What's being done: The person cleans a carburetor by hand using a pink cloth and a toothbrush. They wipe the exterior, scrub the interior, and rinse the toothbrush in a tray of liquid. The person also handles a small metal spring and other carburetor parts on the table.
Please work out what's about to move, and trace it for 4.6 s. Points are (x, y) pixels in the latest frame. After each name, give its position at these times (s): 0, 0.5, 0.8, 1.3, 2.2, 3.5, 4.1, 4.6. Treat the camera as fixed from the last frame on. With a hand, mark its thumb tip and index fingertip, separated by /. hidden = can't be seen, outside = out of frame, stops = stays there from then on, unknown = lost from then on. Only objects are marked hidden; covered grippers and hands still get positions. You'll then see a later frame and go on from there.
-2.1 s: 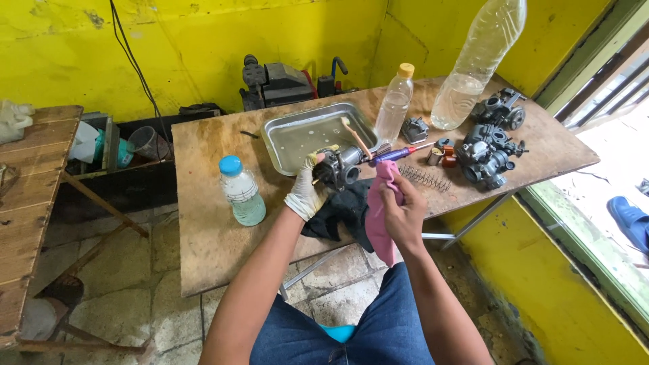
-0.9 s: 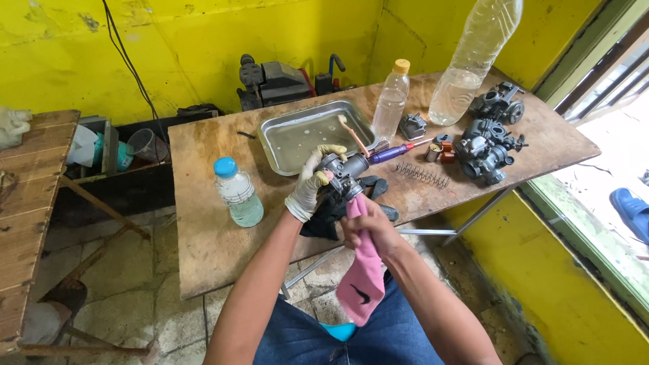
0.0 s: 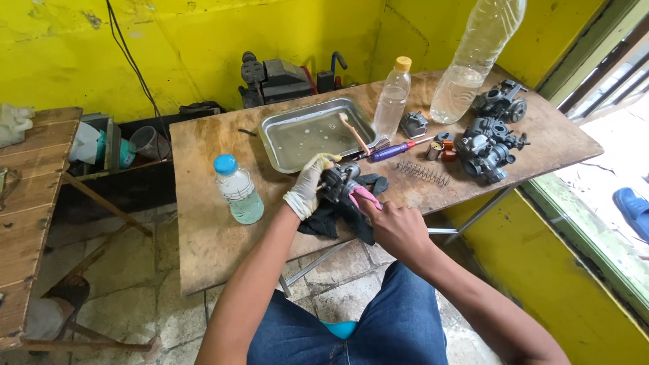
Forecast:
grey metal carburetor body: (339, 184) (339, 186) (337, 179) (329, 169) (338, 166) (340, 167) (343, 172) (347, 170)
pink sock cloth: (365, 199) (374, 181) (369, 196) (354, 197) (348, 205) (376, 218) (383, 221) (368, 222)
left hand: (332, 164)/(336, 157) (330, 164)/(345, 164) (327, 153)/(335, 158) (306, 152)/(327, 148) (342, 170)/(329, 142) (333, 168)/(329, 145) (340, 170)/(341, 151) (340, 167)/(344, 153)
right hand: (373, 212)/(369, 202) (372, 193)/(367, 153) (372, 215)/(359, 183) (339, 216)/(340, 181) (339, 220)/(335, 189) (383, 190)/(373, 184) (359, 198)/(355, 187) (360, 203)/(355, 180)

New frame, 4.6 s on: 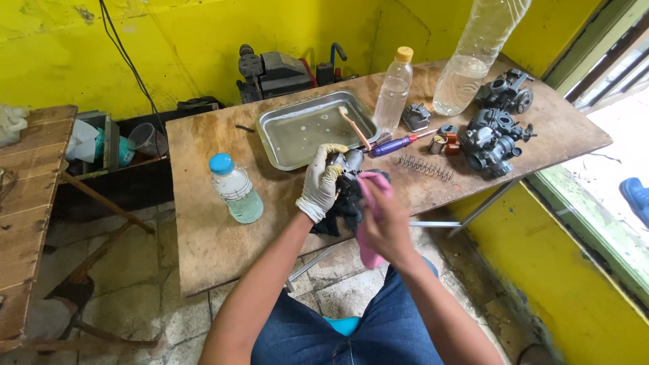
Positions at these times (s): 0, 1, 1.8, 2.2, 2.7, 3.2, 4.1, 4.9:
pink sock cloth: (369, 221) (352, 210) (347, 206) (351, 210) (359, 207) (354, 227) (355, 225) (358, 218)
left hand: (339, 165)/(343, 149) (329, 162)/(334, 151) (326, 157)/(331, 151) (330, 158)/(334, 147) (325, 156)/(327, 147) (332, 158)/(331, 151) (332, 159)/(329, 157) (336, 153)/(332, 154)
right hand: (360, 201)/(355, 178) (341, 202)/(336, 189) (340, 214)/(344, 215) (341, 207)/(340, 203) (350, 215)/(346, 196) (348, 189)/(340, 182) (353, 191)/(354, 191) (349, 192)/(354, 176)

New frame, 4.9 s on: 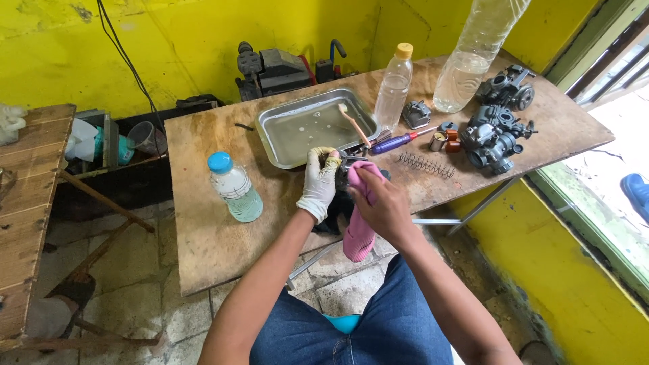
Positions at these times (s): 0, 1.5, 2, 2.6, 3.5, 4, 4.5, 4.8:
grey metal carburetor body: (347, 169) (348, 178) (350, 175) (357, 175) (363, 178) (358, 178) stops
pink sock cloth: (359, 216) (364, 212) (366, 209) (369, 210) (395, 193) (382, 205) stops
left hand: (336, 150)/(333, 151) (337, 156)/(338, 158) (338, 148)/(349, 146) (358, 168)/(351, 141) (367, 181)/(355, 142) (363, 193)/(345, 137) (361, 202)/(343, 134) (358, 197)/(337, 131)
right hand: (349, 189)/(354, 173) (350, 172)/(349, 163) (362, 162)/(357, 158) (372, 167)/(369, 169) (392, 166)/(374, 143) (364, 184)/(361, 166) (357, 187)/(363, 164) (352, 180)/(371, 164)

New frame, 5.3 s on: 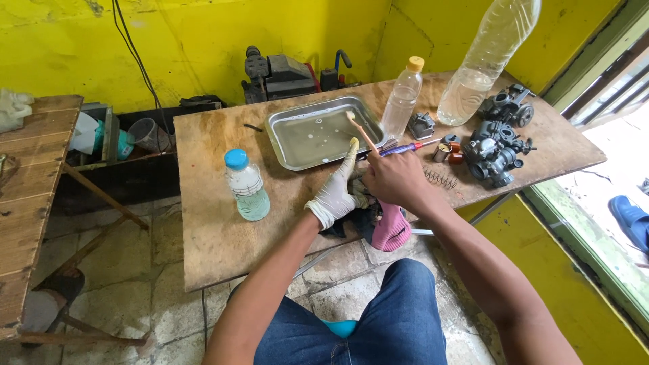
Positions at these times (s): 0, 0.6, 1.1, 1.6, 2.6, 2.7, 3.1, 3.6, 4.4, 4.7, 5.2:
grey metal carburetor body: (362, 184) (361, 187) (361, 186) (364, 183) (371, 195) (372, 195) (375, 188) stops
left hand: (365, 199)/(352, 137) (366, 204)/(359, 139) (366, 204)/(360, 145) (367, 202)/(369, 167) (371, 200)/(374, 161) (371, 201)/(372, 165) (367, 201)/(371, 164) (364, 197)/(370, 161) (367, 195)/(368, 171) (365, 194)/(366, 170) (375, 197)/(374, 167)
right hand: (369, 176)/(377, 173) (373, 187)/(388, 177) (372, 185)/(389, 178) (371, 183)/(390, 177) (384, 195)/(368, 181) (389, 195)/(369, 183) (402, 206)/(385, 199) (398, 200)/(393, 180) (390, 194)/(386, 177) (384, 198)/(380, 194) (378, 199)/(374, 197)

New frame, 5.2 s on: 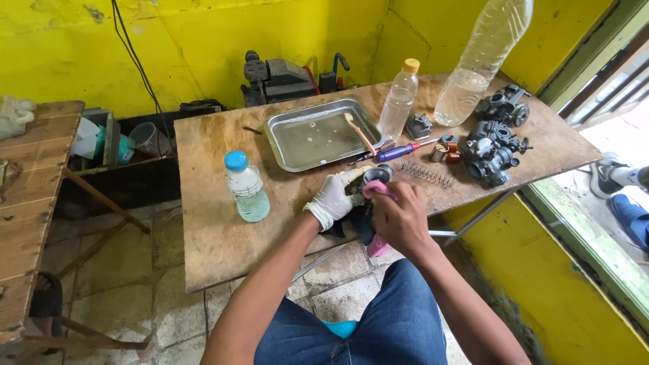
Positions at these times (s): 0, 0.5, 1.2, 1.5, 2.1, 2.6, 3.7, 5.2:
grey metal carburetor body: (372, 186) (371, 191) (371, 191) (373, 191) (371, 184) (373, 188) (370, 193) (350, 183)
pink sock cloth: (376, 218) (387, 216) (389, 217) (389, 217) (382, 220) (386, 223) (386, 213) (366, 190)
left hand: (373, 197)/(372, 167) (368, 192)/(370, 168) (365, 193)/(364, 176) (366, 192)/(366, 176) (363, 191)/(363, 173) (364, 191)/(368, 173) (364, 196)/(367, 176) (367, 179)/(367, 177)
right hand: (376, 199)/(372, 196) (396, 183)/(388, 173) (381, 173)/(367, 170) (390, 171)/(375, 164) (379, 194)/(374, 193) (392, 194)/(385, 193) (376, 181)/(368, 166) (356, 212)/(368, 188)

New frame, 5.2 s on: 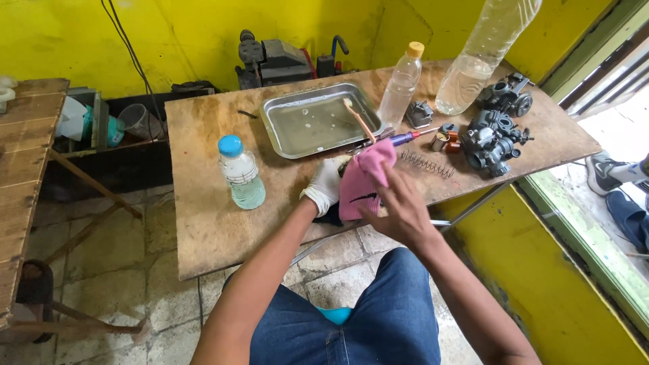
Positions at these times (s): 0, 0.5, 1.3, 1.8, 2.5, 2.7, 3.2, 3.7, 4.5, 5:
grey metal carburetor body: (348, 172) (354, 170) (364, 168) (362, 164) (364, 166) (364, 164) (362, 167) (352, 162) (345, 157) (350, 164)
pink sock cloth: (365, 179) (374, 173) (391, 164) (394, 165) (401, 157) (382, 173) (381, 204) (397, 167) (390, 153) (387, 160)
left hand: (365, 168)/(365, 166) (363, 176)/(358, 162) (355, 168)/(356, 173) (351, 156)/(351, 164) (356, 161)/(355, 168) (357, 161)/(356, 168) (353, 157)/(352, 167) (330, 149)/(334, 157) (322, 144)/(322, 140) (328, 148)/(332, 148)
right hand: (354, 202)/(366, 177) (370, 187)/(377, 183) (376, 176)/(391, 186) (391, 173)/(382, 181) (405, 171)/(407, 168) (376, 178)/(378, 170) (384, 210)/(379, 191) (393, 174)/(401, 162) (392, 164)/(385, 149) (344, 195)/(363, 141)

